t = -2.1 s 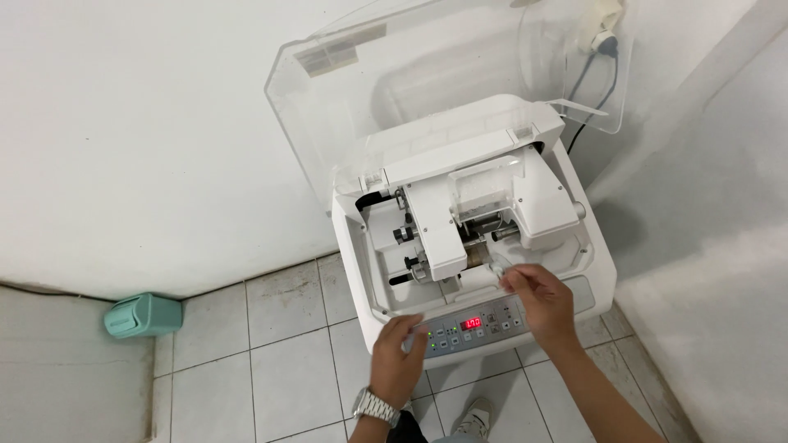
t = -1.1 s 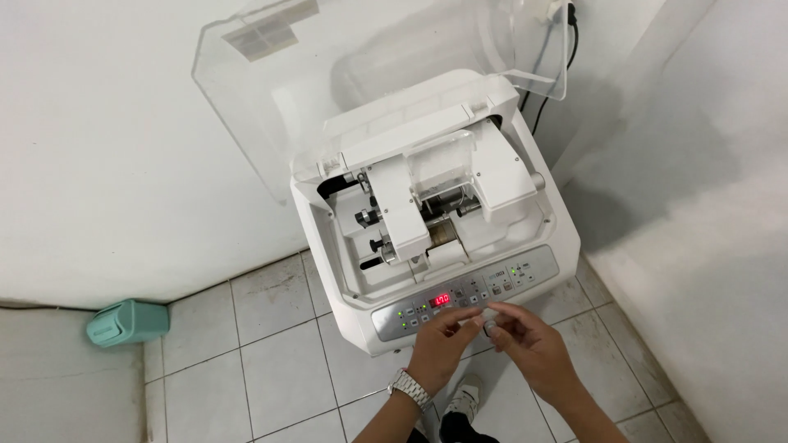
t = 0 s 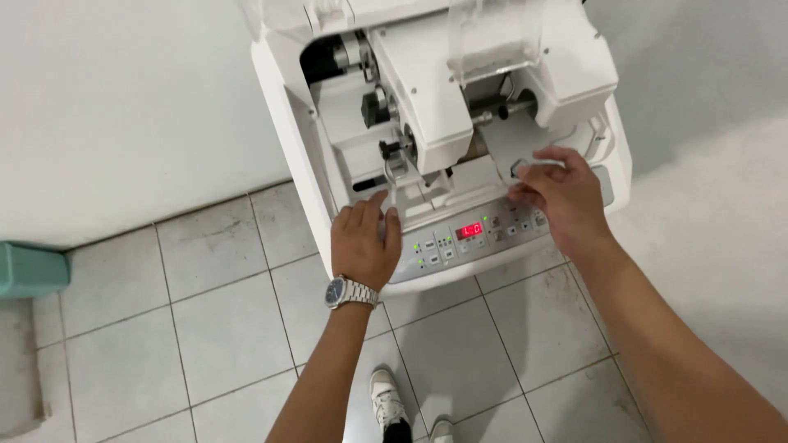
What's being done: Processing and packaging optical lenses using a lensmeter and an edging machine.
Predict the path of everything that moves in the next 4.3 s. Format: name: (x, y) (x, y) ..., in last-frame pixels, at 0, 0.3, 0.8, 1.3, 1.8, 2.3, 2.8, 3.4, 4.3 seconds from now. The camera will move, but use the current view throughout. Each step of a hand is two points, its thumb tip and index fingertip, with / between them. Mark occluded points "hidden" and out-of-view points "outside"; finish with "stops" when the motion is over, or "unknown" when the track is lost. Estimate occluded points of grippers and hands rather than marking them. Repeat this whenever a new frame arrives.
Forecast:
clear lens with gray block: (522, 171) (486, 142) (486, 143) (485, 138) (487, 139) (486, 143) (493, 141) stops
right hand: (523, 169)/(536, 154) (480, 140)/(501, 131) (476, 135)/(499, 129) (473, 139)/(486, 122) (478, 141)/(487, 128) (483, 143)/(480, 128) (491, 140)/(503, 125) (487, 136)/(499, 126) (483, 137)/(498, 127)

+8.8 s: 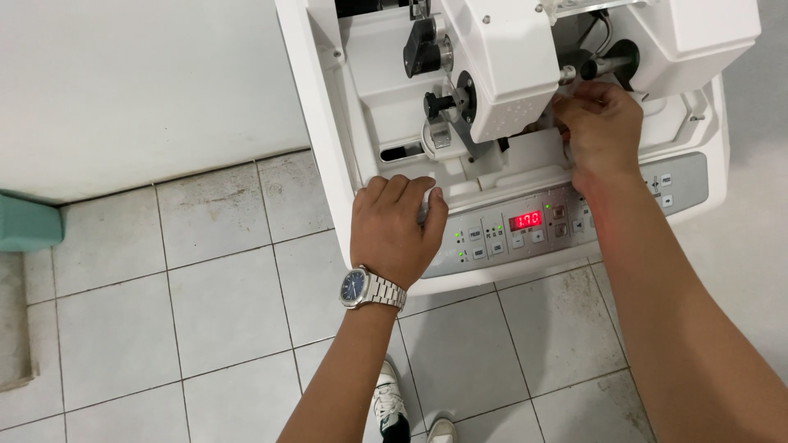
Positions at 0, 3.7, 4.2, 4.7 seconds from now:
clear lens with gray block: (560, 101) hidden hidden outside
crumpled white tissue: (428, 197) hidden outside outside

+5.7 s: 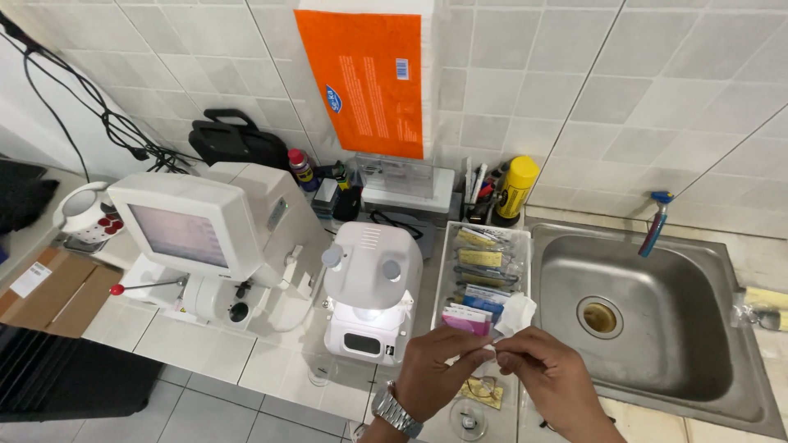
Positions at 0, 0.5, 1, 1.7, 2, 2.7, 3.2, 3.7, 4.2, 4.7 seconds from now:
clear lens with gray block: (491, 352) (512, 361) (502, 367) (455, 406) (459, 392) (465, 370) (439, 370) (377, 403) (448, 405) (444, 374)
crumpled white tissue: (485, 349) (494, 376) (503, 395) (479, 382) (470, 371) (451, 385) (444, 364) (466, 362) (455, 359) (455, 359)
thin rose-brown eyeglass frame: (480, 386) (480, 386) (480, 386) (480, 386) (480, 386) (480, 386) (480, 386) (480, 386) (456, 383) (458, 388)
left hand: (488, 352)/(490, 337) (492, 360)/(494, 345) (513, 391)/(487, 382) (474, 402)/(466, 393) (478, 397)/(471, 387) (457, 381)/(450, 365) (452, 380)/(448, 365) (388, 400)/(386, 403) (454, 419)/(441, 399) (432, 411)/(437, 405)
right hand: (501, 357)/(492, 349) (532, 365)/(530, 353) (519, 356)/(510, 347) (493, 389)/(472, 359) (479, 384)/(467, 363) (477, 367)/(464, 355) (440, 394)/(438, 390) (469, 361)/(466, 335) (460, 403)/(456, 408) (453, 374)/(454, 377)

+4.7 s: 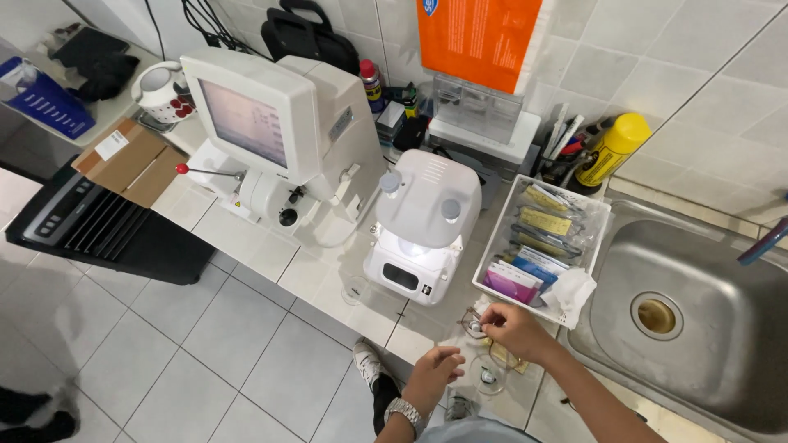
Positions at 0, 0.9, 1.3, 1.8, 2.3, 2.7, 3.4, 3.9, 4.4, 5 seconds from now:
clear lens with gray block: (475, 325) (501, 335) (506, 337) (508, 341) (498, 365) (496, 370) (492, 380) (486, 370) stops
thin rose-brown eyeglass frame: (485, 342) (515, 366) (513, 370) (508, 367) (507, 382) (514, 390) (514, 395) (504, 388) stops
left hand: (456, 356)/(461, 352) (484, 356)/(483, 349) (468, 340)/(475, 327) (479, 383)/(484, 382) (483, 361)/(489, 358) (481, 368)/(489, 359) (480, 373)/(487, 359) (471, 361)/(477, 352) stops
right hand: (485, 328)/(485, 331) (506, 341)/(513, 341) (513, 343)/(520, 344) (517, 344)/(519, 346) (504, 369)/(487, 349) (506, 374)/(482, 348) (505, 380)/(484, 359) (499, 388)/(495, 385) stops

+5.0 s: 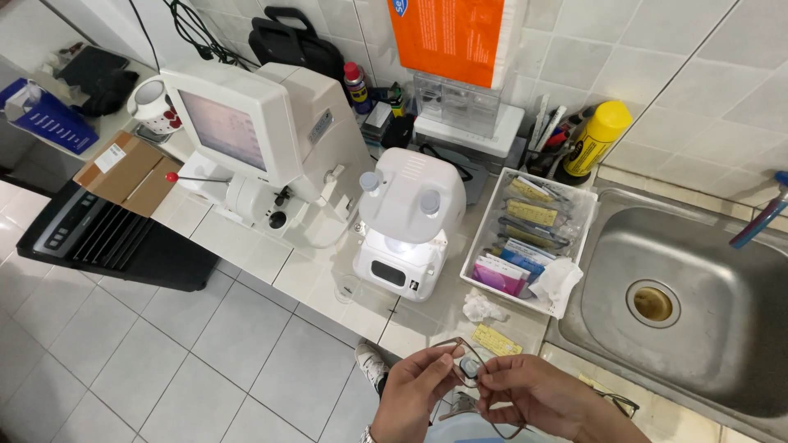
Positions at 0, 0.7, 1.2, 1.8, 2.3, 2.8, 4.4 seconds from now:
clear lens with gray block: (468, 368) (472, 369) (473, 369) (472, 367) (466, 361) (474, 368) (429, 374)
thin rose-brown eyeglass frame: (483, 384) (486, 381) (487, 380) (484, 380) (479, 377) (482, 373) (414, 349)
left hand: (449, 355)/(458, 350) (454, 366)/(455, 375) (456, 371)/(456, 380) (462, 375)/(458, 387) (466, 378)/(459, 387) (460, 361)/(464, 366) (418, 367)/(434, 349)
right hand: (480, 381)/(480, 379) (486, 381)/(484, 380) (479, 385)/(487, 384) (477, 382)/(485, 383) (473, 378)/(479, 380) (486, 381)/(489, 384) (560, 155)/(572, 151)

